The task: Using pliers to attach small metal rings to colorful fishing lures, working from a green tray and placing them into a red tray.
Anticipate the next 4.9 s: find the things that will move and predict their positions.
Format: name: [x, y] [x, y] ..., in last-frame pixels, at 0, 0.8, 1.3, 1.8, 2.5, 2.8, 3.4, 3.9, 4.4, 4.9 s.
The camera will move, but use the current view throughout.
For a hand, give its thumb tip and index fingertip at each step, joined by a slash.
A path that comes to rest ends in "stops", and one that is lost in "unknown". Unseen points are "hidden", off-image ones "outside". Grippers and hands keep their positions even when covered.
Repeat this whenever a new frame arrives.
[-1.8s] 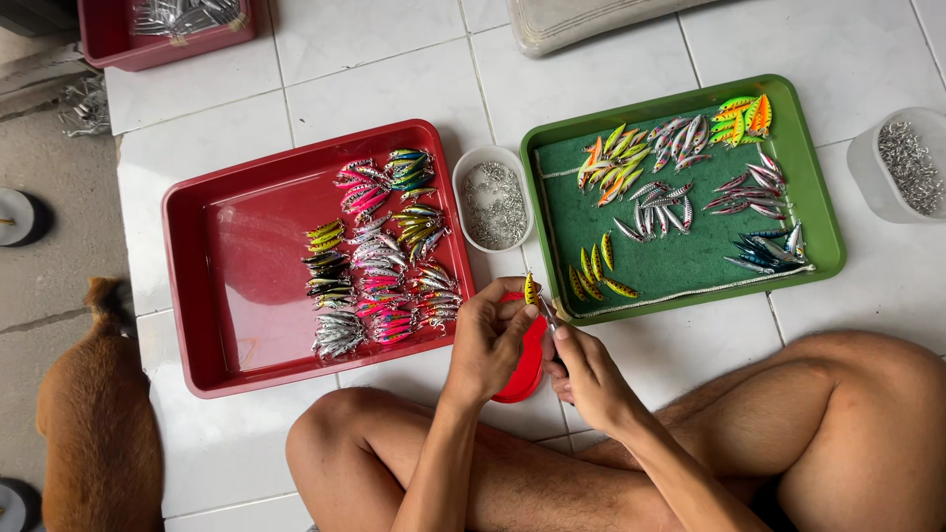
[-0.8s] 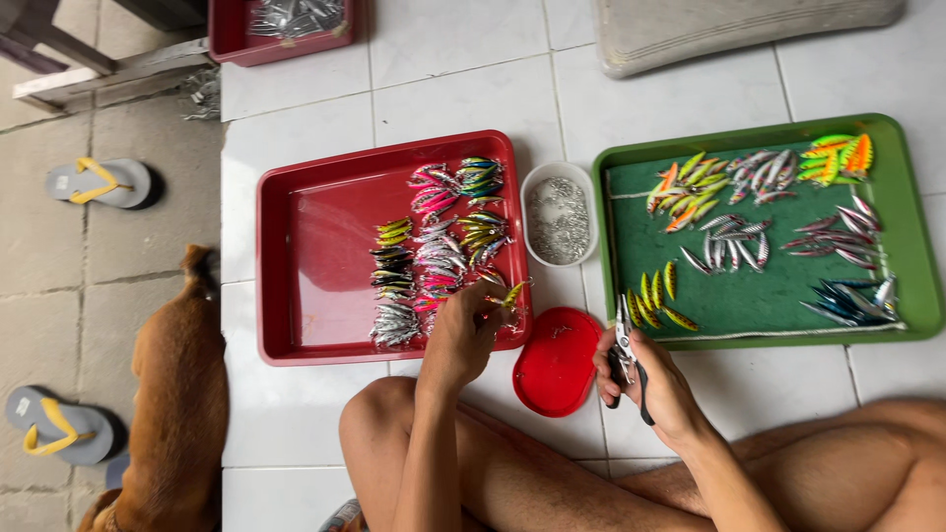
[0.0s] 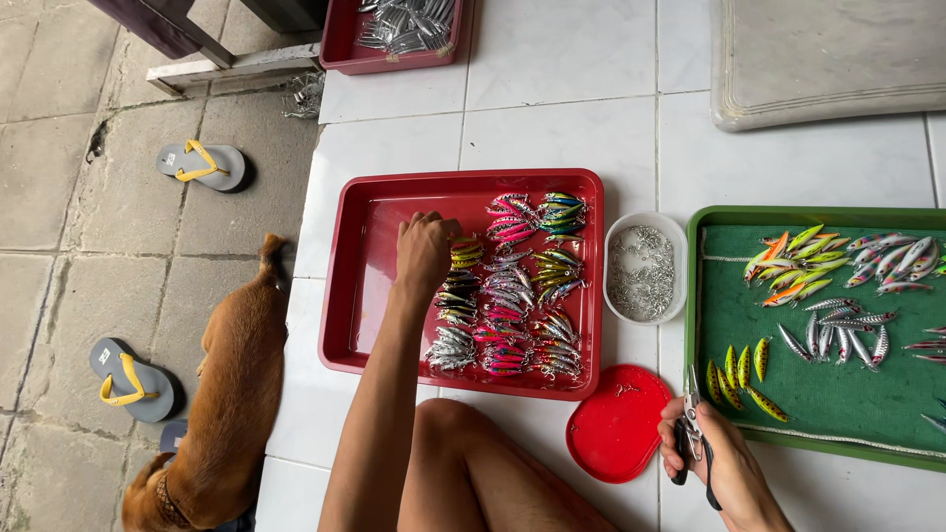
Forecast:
black-handled metal pliers: [692, 429] [710, 425] [771, 348] outside [743, 489] [682, 415] [703, 435] [765, 478] [752, 407] [757, 405]
yellow spotted fishing lure: hidden hidden hidden outside outside outside [649, 474] [633, 415] [658, 414] [681, 414]
left hand: [445, 233]/[461, 234] [474, 250]/[490, 235] [592, 331]/[594, 317] outside outside [570, 327]/[583, 327] [627, 385]/[633, 383] [690, 436]/[691, 446] [690, 389]/[693, 404] [716, 405]/[711, 420]
right hand: [698, 406]/[667, 416] [714, 425]/[681, 425] [769, 370]/[777, 354] outside [728, 528]/[740, 472] [692, 449]/[687, 404] [691, 473]/[688, 426] [767, 530]/[752, 461] [702, 421]/[705, 383] [719, 414]/[712, 391]

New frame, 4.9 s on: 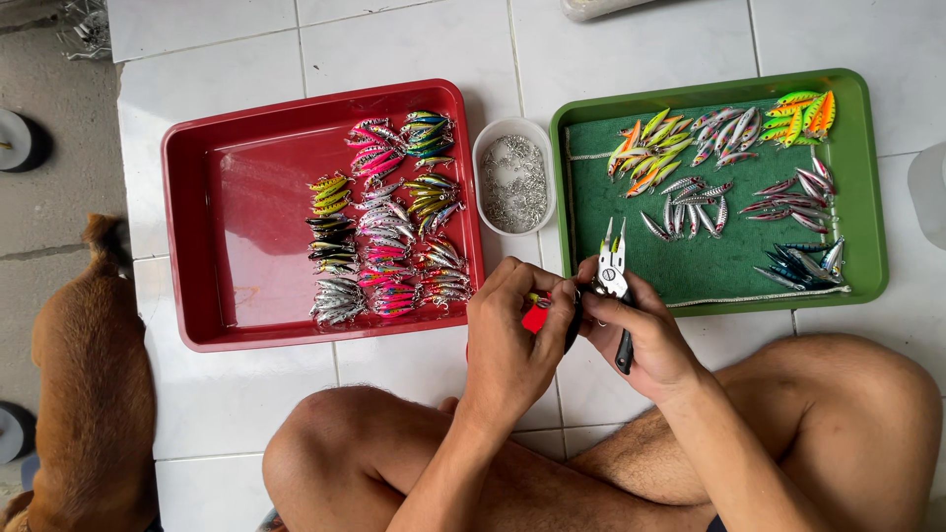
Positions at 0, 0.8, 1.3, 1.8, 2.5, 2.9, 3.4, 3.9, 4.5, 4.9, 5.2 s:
black-handled metal pliers: [610, 281] [645, 286] [643, 309] [660, 331] [582, 338] [587, 337] [588, 326] [598, 325] [598, 329] [588, 342] [586, 329]
small metal hook with ring: hidden [577, 301] [586, 309] [590, 317] [564, 286] [570, 289] stops
left hand: [564, 285]/[562, 299] [562, 293]/[574, 300] [593, 307]/[592, 293] [592, 311]/[589, 310] [562, 283]/[563, 291] [569, 288]/[569, 294] [567, 285]/[574, 290] [564, 286]/[575, 279] [565, 289]/[577, 289] [567, 289]/[569, 298] [564, 289]/[573, 288]
right hand: [580, 296]/[575, 277] [589, 296]/[605, 291] [594, 301]/[606, 306] [595, 312]/[607, 315] [589, 339]/[553, 360] [600, 335]/[556, 348] [591, 337]/[565, 347] [589, 329]/[576, 298] [587, 336]/[577, 309] [601, 336]/[555, 352] [587, 336]/[564, 346]

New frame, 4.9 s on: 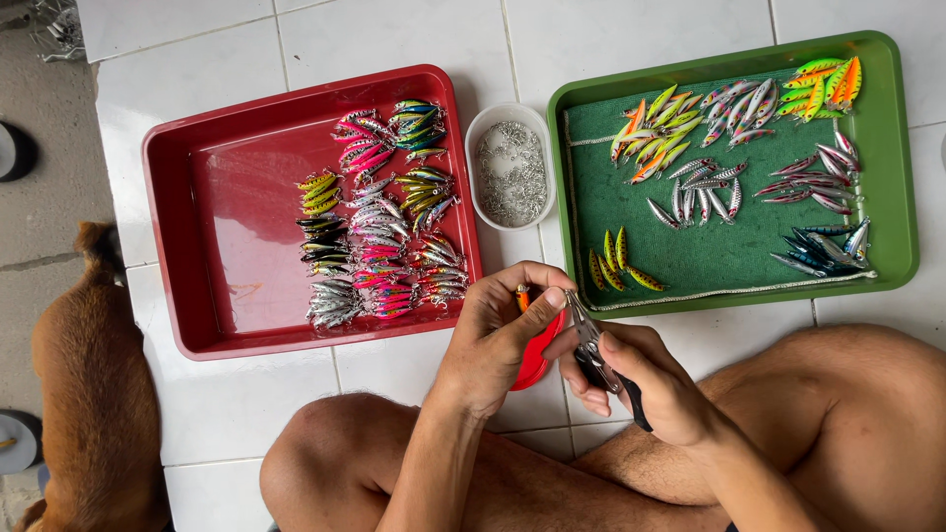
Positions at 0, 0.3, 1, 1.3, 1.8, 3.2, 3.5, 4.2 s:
black-handled metal pliers: [590, 344] [587, 329] [585, 346] [584, 344] [584, 343] [588, 321] [584, 322] [578, 304]
yellow spotted fishing lure: [523, 299] [521, 297] [526, 300] [527, 299] [527, 298] [548, 279] [541, 282] hidden
small metal hook with ring: [569, 294] [568, 293] [570, 295] [571, 295] [570, 293] [571, 272] [566, 272] [562, 270]
left hand: [564, 290]/[567, 298] [562, 289]/[572, 287] [567, 295]/[579, 299] [566, 293]/[578, 299] [567, 292]/[579, 299] [551, 283]/[566, 267] [544, 283]/[558, 276] [546, 294]/[555, 280]
right hand: [602, 339]/[554, 355] [589, 337]/[565, 346] [599, 338]/[552, 371] [597, 337]/[556, 377] [598, 336]/[554, 374] [595, 311]/[558, 343] [588, 307]/[561, 353] [590, 306]/[567, 336]

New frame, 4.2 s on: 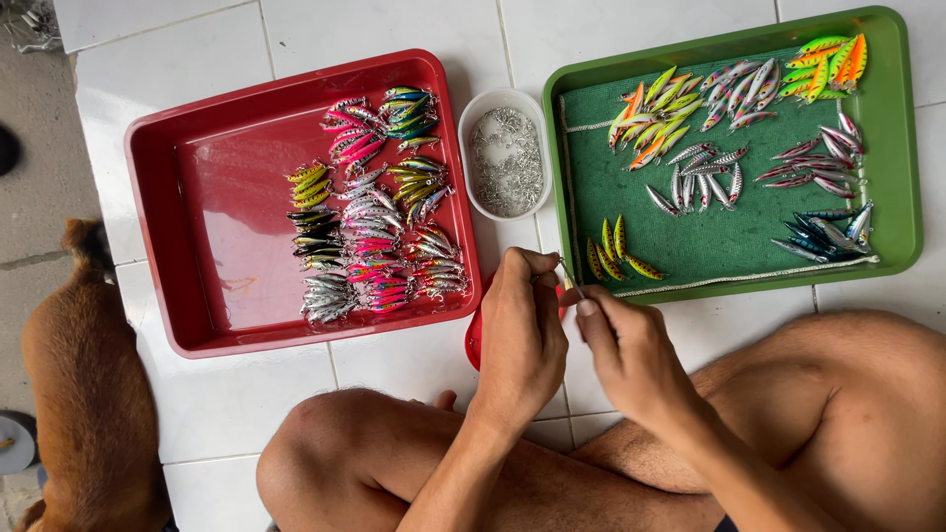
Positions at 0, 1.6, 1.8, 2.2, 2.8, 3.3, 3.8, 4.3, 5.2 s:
black-handled metal pliers: [575, 294] [579, 299] [588, 333] [556, 334] [544, 317] [599, 327] [592, 337] [600, 309] [668, 326]
yellow spotted fishing lure: hidden hidden hidden [471, 268] [447, 268] [475, 288] [490, 287] [486, 294] [534, 313]
small metal hook with ring: hidden hidden hidden hidden hidden [537, 304] [528, 311] [549, 319] [594, 337]
left hand: [542, 285]/[551, 271] [543, 300]/[561, 291] [539, 292]/[554, 294] [462, 277]/[483, 273] [447, 284]/[449, 257] [500, 286]/[479, 261] [522, 296]/[512, 262] [524, 298]/[512, 261] [594, 334]/[576, 262]
right hand: [587, 297]/[564, 327] [589, 317]/[590, 334] [585, 308]/[572, 372] [550, 351]/[558, 326] [529, 324]/[541, 313] [593, 344]/[581, 323] [585, 353]/[579, 326] [591, 345]/[578, 327] [599, 344]/[626, 330]

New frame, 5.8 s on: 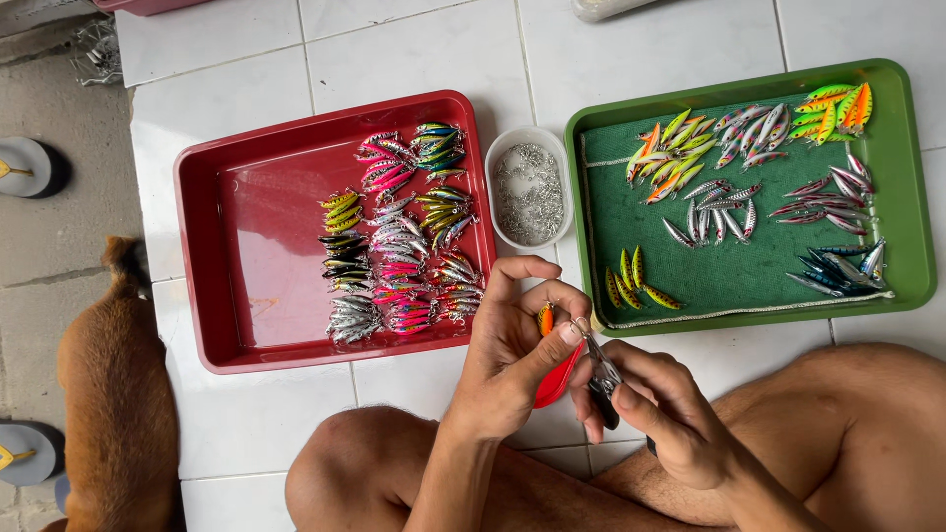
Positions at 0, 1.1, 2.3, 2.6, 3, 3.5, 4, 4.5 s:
black-handled metal pliers: [603, 374] [605, 369] [598, 365] [600, 365] [600, 367] [601, 366] [604, 353] [629, 331]
yellow spotted fishing lure: [545, 319] [546, 317] [543, 319] [541, 318] [546, 321] [545, 319] [542, 310] [549, 294]
small metal hook with ring: [581, 327] [583, 320] [586, 319] [586, 319] [590, 321] [590, 320] [593, 314] [617, 266]
left hand: [578, 330]/[554, 281] [584, 332]/[563, 279] [580, 326]/[552, 274] [581, 327]/[554, 278] [585, 327]/[557, 275] [584, 327]/[554, 275] [577, 314]/[546, 273] [550, 306]/[559, 300]
right hand: [618, 389]/[578, 397] [620, 366]/[579, 397] [615, 372]/[570, 386] [615, 366]/[574, 390] [617, 371]/[576, 399] [617, 369]/[572, 393] [617, 352]/[588, 388] [640, 317]/[592, 338]

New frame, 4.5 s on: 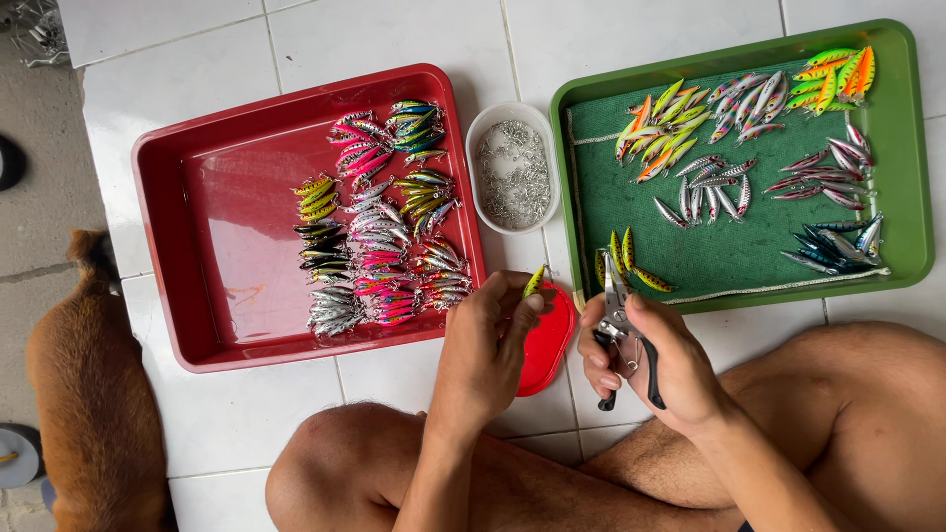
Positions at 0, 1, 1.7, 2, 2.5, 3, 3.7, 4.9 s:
black-handled metal pliers: [618, 319] [580, 326] [578, 326] [579, 327] [580, 326] [580, 324] [581, 328] [583, 318]
yellow spotted fishing lure: [534, 282] [545, 274] [545, 273] [545, 273] [545, 272] [547, 273] [544, 275] [554, 278]
left hand: [535, 296]/[545, 288] [557, 294]/[560, 287] stops
right hand: [629, 305]/[579, 327] [586, 321]/[547, 333] [586, 322]/[542, 330] [586, 322]/[546, 333] [586, 322]/[546, 330] [585, 321]/[544, 333] [586, 322]/[556, 343] [587, 330]/[579, 349]

